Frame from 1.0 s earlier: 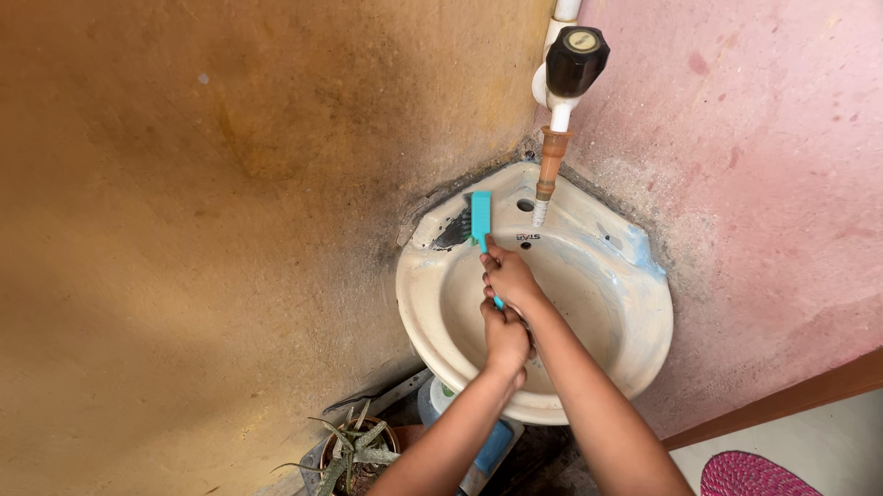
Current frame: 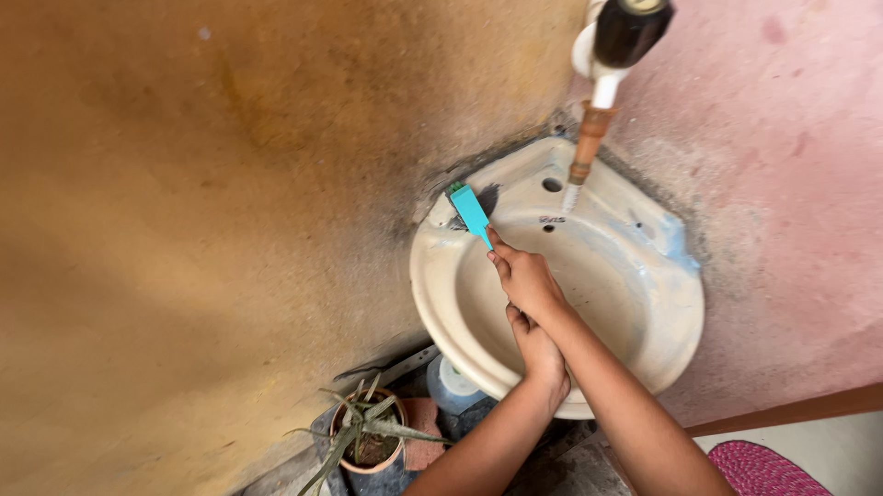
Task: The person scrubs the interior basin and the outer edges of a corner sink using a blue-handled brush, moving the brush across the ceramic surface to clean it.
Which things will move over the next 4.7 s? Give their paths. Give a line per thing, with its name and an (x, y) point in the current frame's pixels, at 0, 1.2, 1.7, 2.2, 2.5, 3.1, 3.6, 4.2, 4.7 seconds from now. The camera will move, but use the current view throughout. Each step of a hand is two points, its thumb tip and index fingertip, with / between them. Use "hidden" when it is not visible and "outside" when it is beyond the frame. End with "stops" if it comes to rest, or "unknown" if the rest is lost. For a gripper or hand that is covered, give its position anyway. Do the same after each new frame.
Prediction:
turquoise scrub brush: (486, 240) (531, 257) (541, 272) (534, 288) (523, 280) (535, 291) (539, 294) (527, 280) (494, 266)
left hand: (543, 300)/(530, 295) (559, 363)/(557, 329) (561, 362)/(563, 335) (564, 367)/(569, 340) (571, 376)/(578, 351) (575, 380)/(583, 355) (572, 376)/(580, 354) stops
right hand: (493, 255)/(490, 230) (513, 260)/(493, 239) (521, 276)/(507, 282) (511, 283)/(493, 271) (503, 277)/(483, 266) (502, 287)/(486, 283) (508, 292)/(489, 287) (495, 277)/(483, 277) (473, 267)/(457, 264)

